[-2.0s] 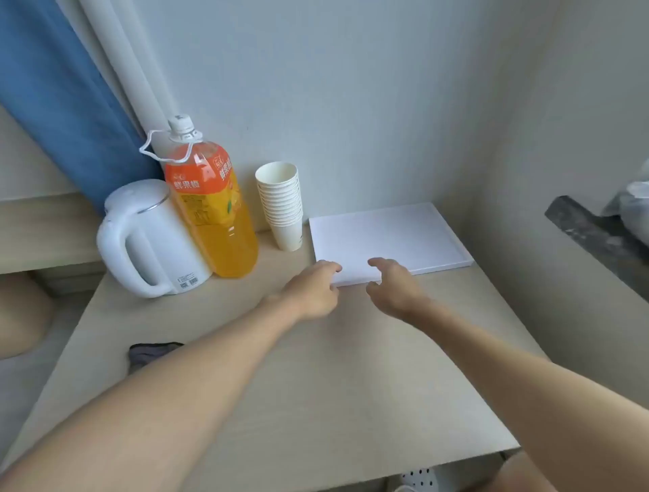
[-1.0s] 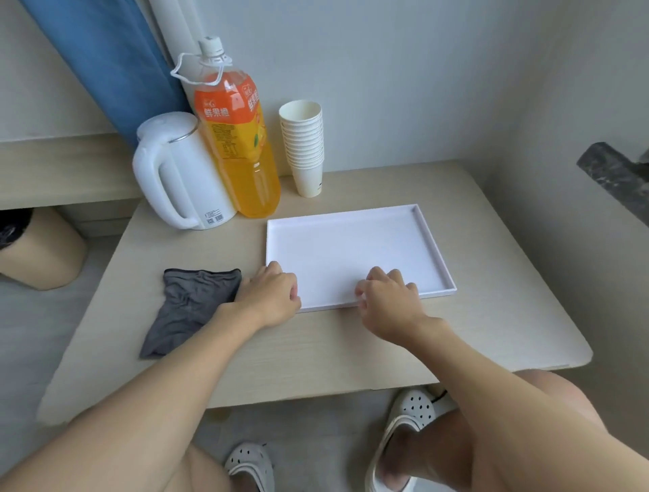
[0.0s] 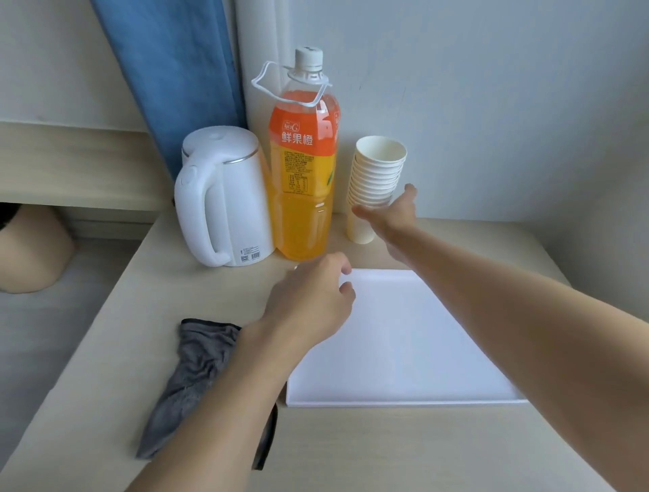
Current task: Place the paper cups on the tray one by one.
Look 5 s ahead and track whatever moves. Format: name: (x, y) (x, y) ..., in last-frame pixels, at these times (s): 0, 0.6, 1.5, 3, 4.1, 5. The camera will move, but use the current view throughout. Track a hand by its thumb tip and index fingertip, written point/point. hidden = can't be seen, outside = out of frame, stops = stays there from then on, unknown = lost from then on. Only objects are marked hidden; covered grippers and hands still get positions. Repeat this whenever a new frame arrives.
stack of white paper cups: (372, 189) (396, 197) (330, 250) (267, 259) (303, 271) (329, 293)
left hand: (347, 278)/(347, 266) (363, 273)/(353, 227) (352, 285)/(322, 171) (301, 271)/(244, 172) (336, 294)/(294, 189) (363, 304)/(320, 206)
right hand: (353, 207)/(402, 187) (366, 215)/(394, 202) (383, 219)/(374, 222) (326, 299)/(356, 267) (378, 247)/(373, 215) (437, 242)/(430, 246)

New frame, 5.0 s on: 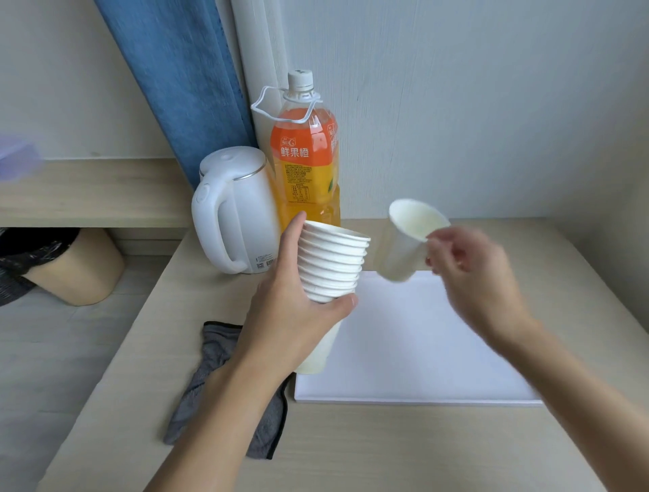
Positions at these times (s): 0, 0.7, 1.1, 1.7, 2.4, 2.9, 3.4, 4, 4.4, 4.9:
stack of white paper cups: (323, 292) (310, 289) (306, 287) (308, 287) (327, 285) (382, 303) (398, 313) (371, 307) (368, 305) (360, 304)
white paper cup: (411, 239) (378, 277) (373, 273) (372, 271) (385, 264) stops
white paper cup: hidden hidden hidden hidden hidden hidden (447, 245) (446, 282) (441, 282) (431, 273)
left hand: (357, 302)/(311, 212) (345, 289)/(292, 204) (343, 288)/(292, 204) (345, 289)/(294, 205) (364, 291)/(305, 204) (414, 319)/(390, 233) (437, 328)/(412, 237) (403, 292)/(355, 227) (400, 290)/(350, 225) (397, 290)/(343, 223)
right hand: (431, 240)/(424, 244) (383, 308)/(411, 269) (376, 299)/(390, 282) (376, 296)/(388, 281) (407, 278)/(420, 253) (441, 255)/(426, 267) (455, 242)/(460, 250) (441, 285)/(457, 284) (434, 314)/(466, 279) (426, 301)/(443, 292)

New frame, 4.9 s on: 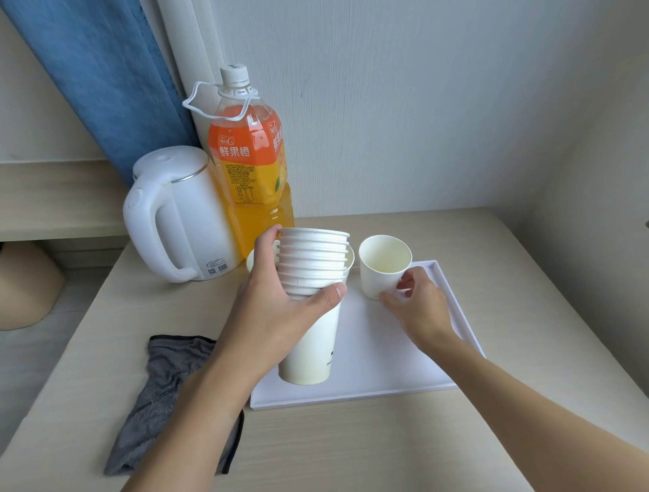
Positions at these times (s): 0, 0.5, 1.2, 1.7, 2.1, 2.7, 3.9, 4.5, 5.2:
stack of white paper cups: (310, 304) (314, 305) (331, 310) (349, 311) (344, 324) (341, 329) (347, 329) stops
white paper cup: hidden hidden hidden hidden (376, 243) (451, 249) (431, 265) (427, 263) (428, 261)
left hand: (345, 288)/(289, 223) (343, 291)/(292, 223) (372, 307)/(329, 242) (390, 311)/(354, 238) (384, 325)/(354, 247) (385, 326)/(346, 244) (392, 329)/(350, 246) stops
right hand: (381, 294)/(396, 284) (377, 290)/(393, 279) (392, 252)/(384, 243) (393, 251)/(390, 260) (404, 239)/(400, 232) (446, 254)/(492, 224) (428, 308)/(425, 313) (426, 304)/(427, 285) (419, 305)/(411, 285)

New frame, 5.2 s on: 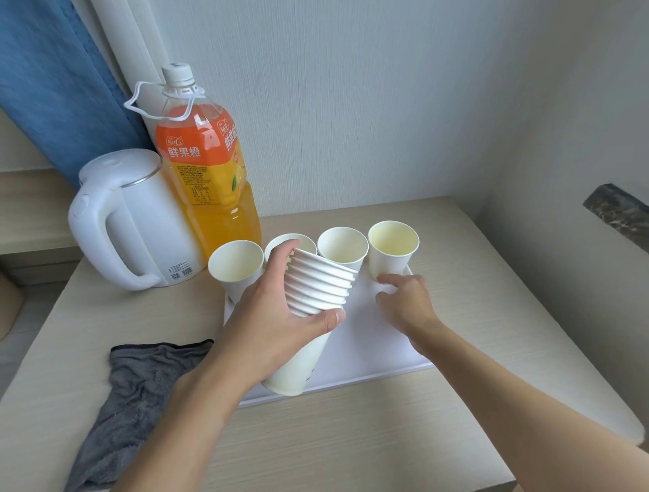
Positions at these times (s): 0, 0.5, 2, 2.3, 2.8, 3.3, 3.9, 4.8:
stack of white paper cups: (305, 322) (292, 326) (199, 337) (201, 336) (194, 338) (198, 338) (214, 333) (270, 340)
white paper cup: hidden hidden (262, 323) (271, 321) (269, 312) (271, 307) (276, 306) hidden
left hand: (345, 317)/(308, 239) (335, 320)/(295, 259) (234, 299)/(181, 265) (232, 297)/(183, 265) (225, 297)/(174, 265) (230, 298)/(179, 266) (254, 305)/(208, 258) (313, 325)/(286, 268)
right hand: (384, 294)/(377, 275) (342, 267)/(322, 273) (272, 341)/(283, 289) (272, 353)/(300, 284) (269, 342)/(288, 303) (272, 334)/(287, 303) (303, 307)/(307, 278) (329, 261)/(316, 281)

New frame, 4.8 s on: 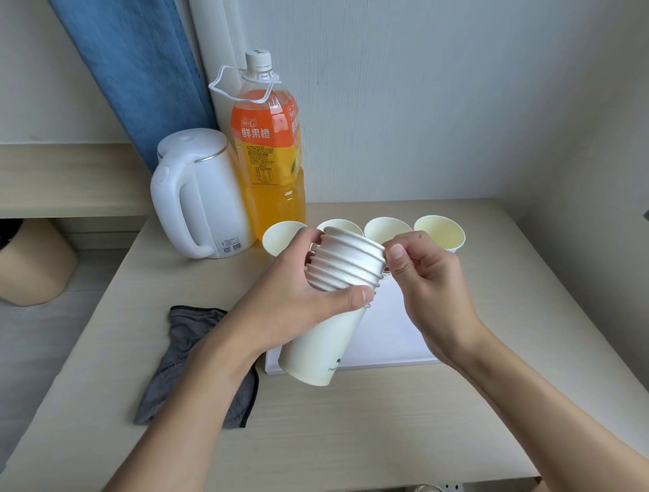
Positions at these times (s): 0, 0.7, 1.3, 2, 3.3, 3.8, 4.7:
stack of white paper cups: (328, 309) (322, 321) (308, 281) (310, 283) (329, 302) (333, 314) (371, 325)
white paper cup: (350, 251) (376, 231) (380, 287) (371, 284) (386, 280) stops
white paper cup: hidden hidden hidden hidden (350, 246) (381, 234) (435, 289)
left hand: (372, 299)/(344, 247) (368, 308)/(342, 251) (331, 243)/(296, 226) (335, 245)/(298, 230) (370, 291)/(348, 246) (384, 301)/(359, 247) (418, 304)/(378, 247)
right hand: (387, 243)/(377, 259) (382, 233)/(381, 221) (368, 302)/(397, 265) (364, 307)/(384, 290) (386, 246)/(373, 262) (399, 233)/(407, 212) (424, 295)/(458, 275)

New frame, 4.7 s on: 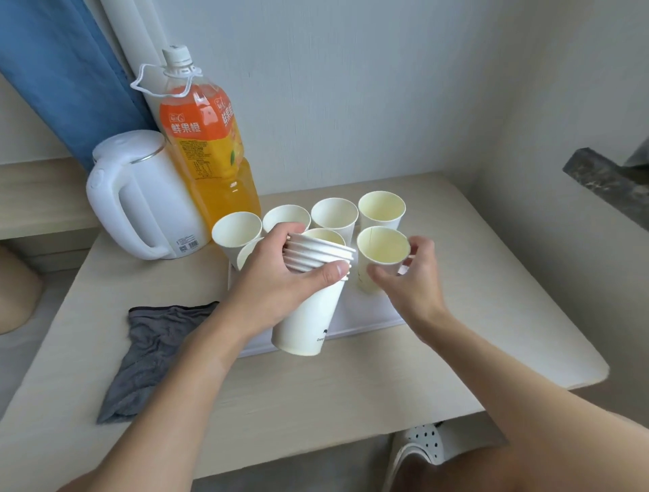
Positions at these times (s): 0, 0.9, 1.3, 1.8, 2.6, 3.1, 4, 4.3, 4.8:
stack of white paper cups: (309, 295) (308, 292) (311, 291) (305, 293) (255, 311) (214, 289) (219, 282) (224, 281) (231, 278)
white paper cup: (380, 259) (370, 252) (370, 252) (359, 251) stops
white paper cup: hidden hidden hidden hidden (296, 238) (302, 250) (293, 299) stops
left hand: (345, 268)/(313, 224) (342, 267)/(311, 222) (345, 269)/(313, 219) (346, 279)/(303, 243) (300, 287)/(267, 249) (247, 247)/(201, 228) (245, 239)/(204, 225) (249, 240)/(210, 226) (262, 237)/(217, 218)
right hand: (369, 265)/(399, 242) (364, 271)/(385, 257) (364, 275)/(385, 258) (354, 242)/(340, 250) (339, 218)/(325, 243) (345, 233)/(337, 251) (310, 308)/(313, 306) (305, 334)/(309, 301) (309, 334)/(306, 288)

